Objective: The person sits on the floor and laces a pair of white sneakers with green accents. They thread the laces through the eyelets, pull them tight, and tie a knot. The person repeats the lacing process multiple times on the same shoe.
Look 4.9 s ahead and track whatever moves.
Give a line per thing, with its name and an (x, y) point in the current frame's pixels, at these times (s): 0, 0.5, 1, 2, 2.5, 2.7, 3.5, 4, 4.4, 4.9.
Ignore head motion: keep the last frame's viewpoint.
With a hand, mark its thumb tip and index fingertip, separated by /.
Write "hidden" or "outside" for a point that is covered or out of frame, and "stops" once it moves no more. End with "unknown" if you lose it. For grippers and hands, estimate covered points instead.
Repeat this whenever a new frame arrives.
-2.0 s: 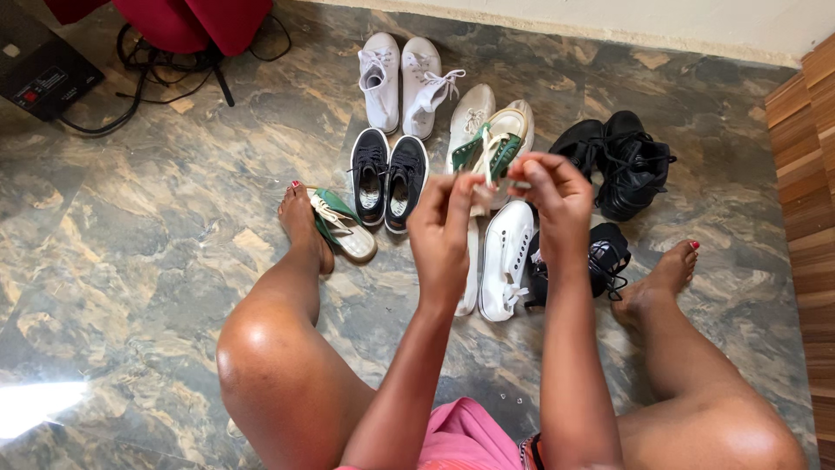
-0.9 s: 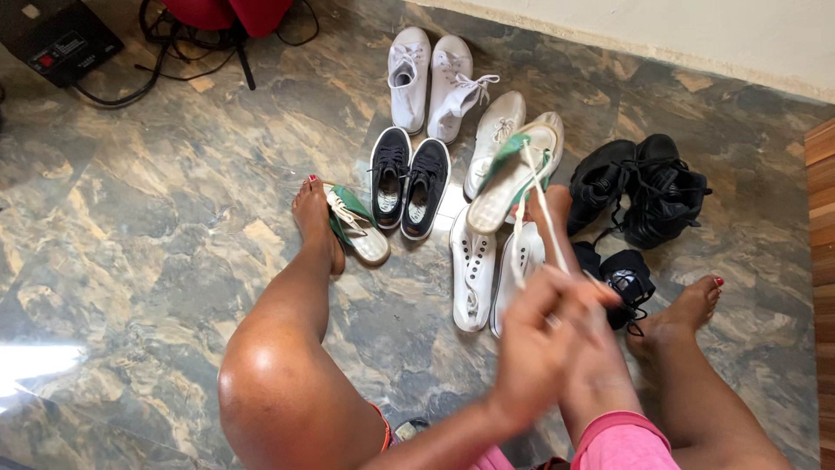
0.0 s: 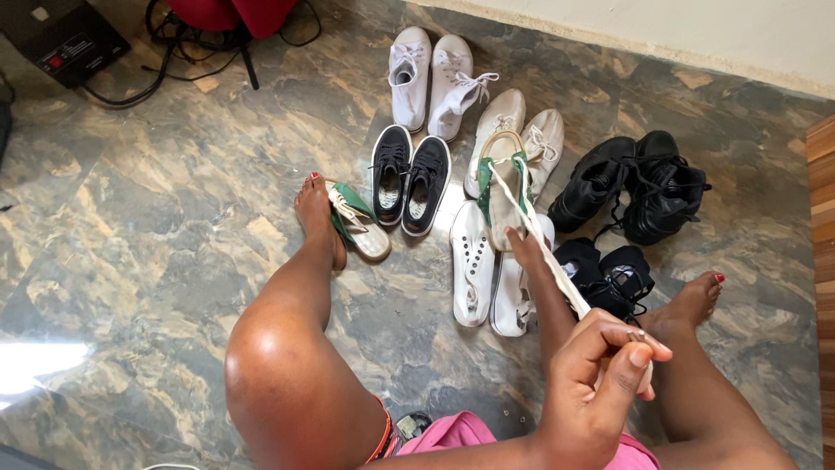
green and white lace-up sandal: (505, 191) (510, 184) (515, 180) (515, 183) (538, 202) (546, 209) (564, 223) (564, 232) (560, 232) (555, 230)
cream shoelace: (548, 257) (564, 236) (548, 232) (572, 258) (574, 250) (576, 253) (609, 275) (599, 279) (597, 282) (609, 293)
left hand: (640, 349)/(651, 353) (639, 369)/(658, 373) (620, 353)/(611, 340) (632, 376)/(630, 351) (621, 347)/(625, 324) (634, 349)/(639, 329) (638, 365)/(643, 355) (618, 367)/(625, 357) (622, 377)/(629, 363) (656, 418)/(665, 403)
right hand: (506, 226)/(519, 222) (507, 213)/(510, 224) (515, 197)/(522, 202) (536, 213)/(529, 210) (651, 355)/(659, 338) (627, 351)/(641, 329) (651, 359)/(658, 342) (629, 358)/(638, 340) (629, 360)/(638, 341) (652, 407)/(658, 388)

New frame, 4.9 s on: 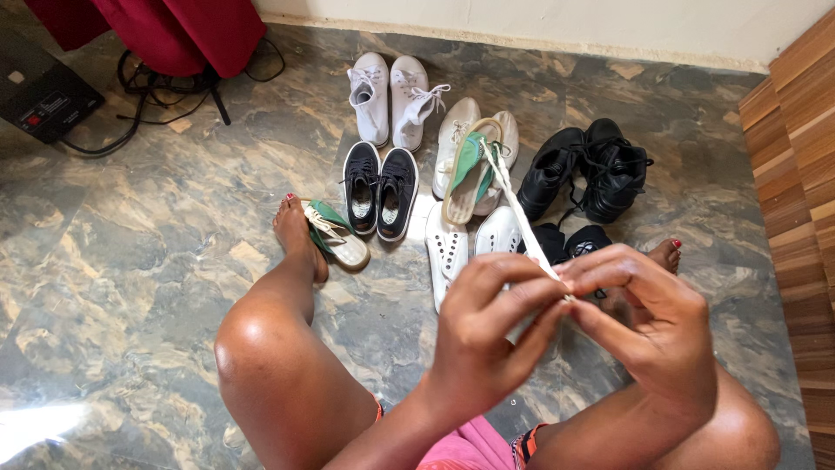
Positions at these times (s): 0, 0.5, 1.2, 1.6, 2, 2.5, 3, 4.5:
green and white lace-up sandal: (472, 172) (469, 169) (478, 161) (478, 159) (475, 156) (461, 158) (465, 160) (452, 181)
cream shoelace: (521, 217) (535, 220) (534, 221) (518, 224) (504, 216) (487, 218) (489, 222) (486, 212)
left hand: (563, 303)/(561, 285) (605, 343)/(614, 317) (503, 231)/(497, 206) (472, 228)/(471, 200) (468, 205)/(450, 186) (455, 205)/(438, 188) (457, 227)/(449, 194) (523, 296)/(524, 282)
right hand: (569, 307)/(572, 290) (611, 328)/(604, 304) (578, 323)/(581, 305) (553, 342)/(546, 327) (532, 340)/(524, 312) (527, 340)/(518, 317) (514, 345)/(509, 316) (543, 305)/(544, 278)

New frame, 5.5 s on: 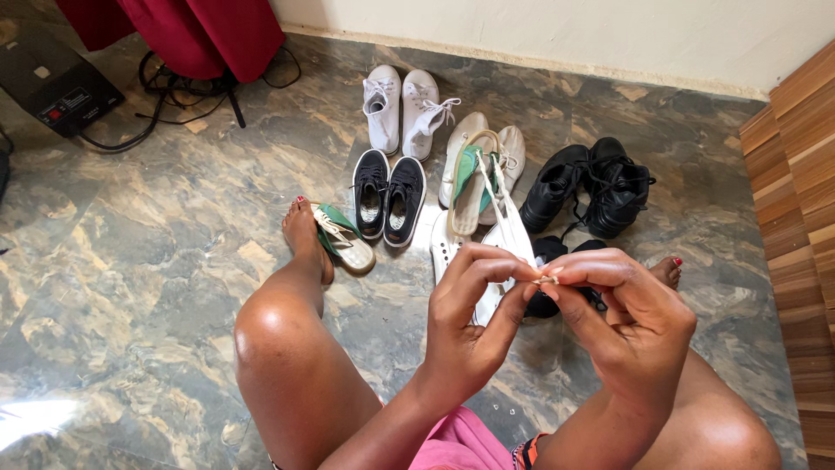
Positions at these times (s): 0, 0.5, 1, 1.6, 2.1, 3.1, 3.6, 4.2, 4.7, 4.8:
green and white lace-up sandal: (474, 183) (475, 182) (470, 183) (479, 183) (482, 175) (470, 203) (474, 275) stops
cream shoelace: (508, 215) (509, 217) (523, 227) (529, 229) (501, 218) (471, 200) (457, 263) (468, 267) stops
left hand: (531, 289)/(525, 273) (536, 293)/(535, 278) (572, 315)/(573, 302) (571, 330)/(567, 315) (476, 220)/(470, 203) (470, 231)/(457, 219) (463, 295)/(456, 298) (460, 265)/(457, 254) (457, 245)/(462, 242) (457, 241)/(461, 240)
right hand: (551, 286)/(562, 272) (556, 289)/(565, 275) (598, 318)/(597, 300) (609, 333)/(606, 322) (510, 216)/(511, 211) (489, 222)/(488, 225) (494, 285)/(491, 294) (483, 252)/(489, 244) (477, 241)/(481, 240) (477, 240)/(481, 239)

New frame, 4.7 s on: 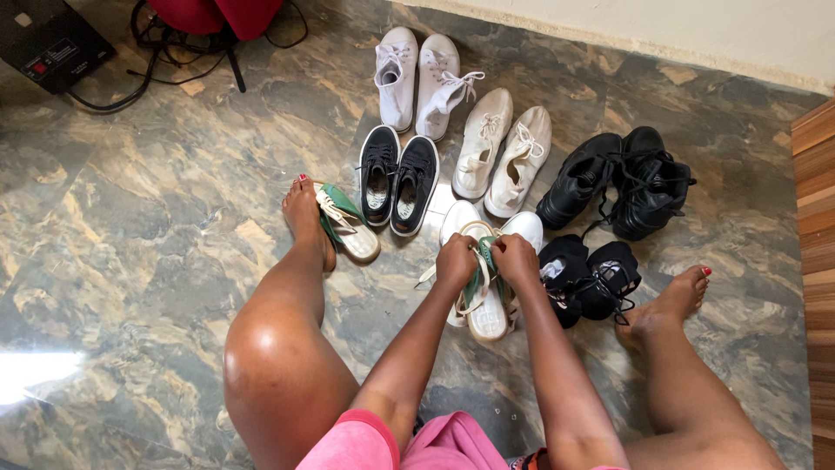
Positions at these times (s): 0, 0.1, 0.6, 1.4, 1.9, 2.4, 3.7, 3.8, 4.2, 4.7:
green and white lace-up sandal: (483, 281) (484, 280) (489, 289) (481, 293) (484, 300) stops
cream shoelace: (476, 272) (478, 271) (479, 273) (488, 275) (530, 279) (554, 252) (524, 244) (523, 244) (506, 255) (506, 255)
left hand: (470, 250)/(476, 246) (471, 246)/(474, 244) (476, 260)/(479, 256) (474, 266)/(475, 261) (473, 269)/(477, 268) (496, 297)/(493, 275) (480, 280)/(477, 271) (477, 278)/(477, 268) stops
right hand: (493, 247)/(496, 245) (493, 246)/(497, 245) (491, 255)/(489, 259) (497, 262)/(495, 270) (533, 233)/(548, 246) (583, 141)/(605, 180) (492, 258)/(492, 254) (491, 259)/(492, 256) stops

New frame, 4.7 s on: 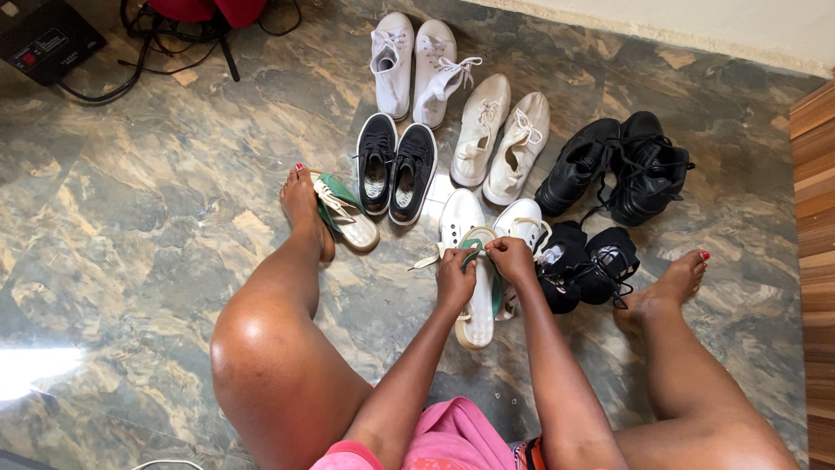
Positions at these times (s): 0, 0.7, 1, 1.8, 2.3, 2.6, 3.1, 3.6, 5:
green and white lace-up sandal: (478, 287) (478, 287) (479, 287) (476, 292) (476, 289) (479, 290) (477, 291) (478, 288) (458, 273)
cream shoelace: (502, 242) (502, 242) (501, 241) (513, 232) (438, 227) (451, 238) (454, 240) (456, 239) (431, 241)
left hand: (474, 262)/(474, 250) (483, 267)/(479, 251) (483, 274)/(480, 253) (484, 280)/(478, 262) (479, 256)/(472, 247) (478, 254)/(470, 239) (479, 242)/(475, 247) (477, 241)/(475, 247) (416, 224)/(423, 220)
right hand: (489, 250)/(489, 248) (489, 251)/(489, 244) (489, 248)/(486, 240) (471, 230)/(476, 231) (446, 189)/(436, 187) (497, 221)/(502, 222) (490, 261)/(492, 268) (496, 281)/(509, 277) (464, 262)/(480, 250)

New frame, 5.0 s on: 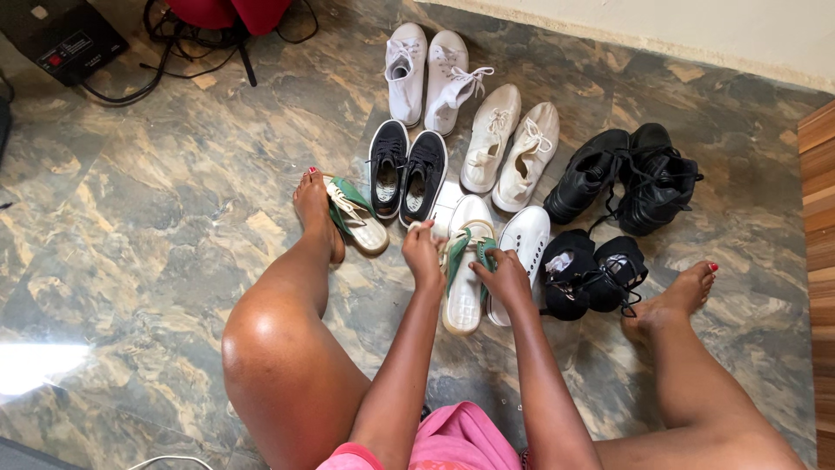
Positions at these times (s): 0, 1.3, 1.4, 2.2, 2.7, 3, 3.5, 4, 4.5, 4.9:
cream shoelace: (441, 243) (432, 240) (433, 240) (438, 258) (449, 245) (467, 218) (479, 222) (496, 226) (490, 228) (459, 235)
left hand: (426, 227)/(433, 222) (467, 238)/(459, 240) (467, 240)/(460, 242) (428, 271)/(411, 264) (444, 237)/(433, 226) (457, 192)/(463, 180) (417, 219)/(415, 209) (492, 229)/(494, 219) (487, 240)/(482, 224) (496, 229)/(498, 219)
right hand: (473, 264)/(489, 253) (487, 252)/(489, 243) (488, 253)/(490, 243) (480, 244)/(484, 237) (482, 237)/(481, 230) (484, 221)/(469, 222) (549, 219)/(546, 213) (494, 225)/(499, 221) (516, 229)/(512, 223) (502, 226)/(500, 217)

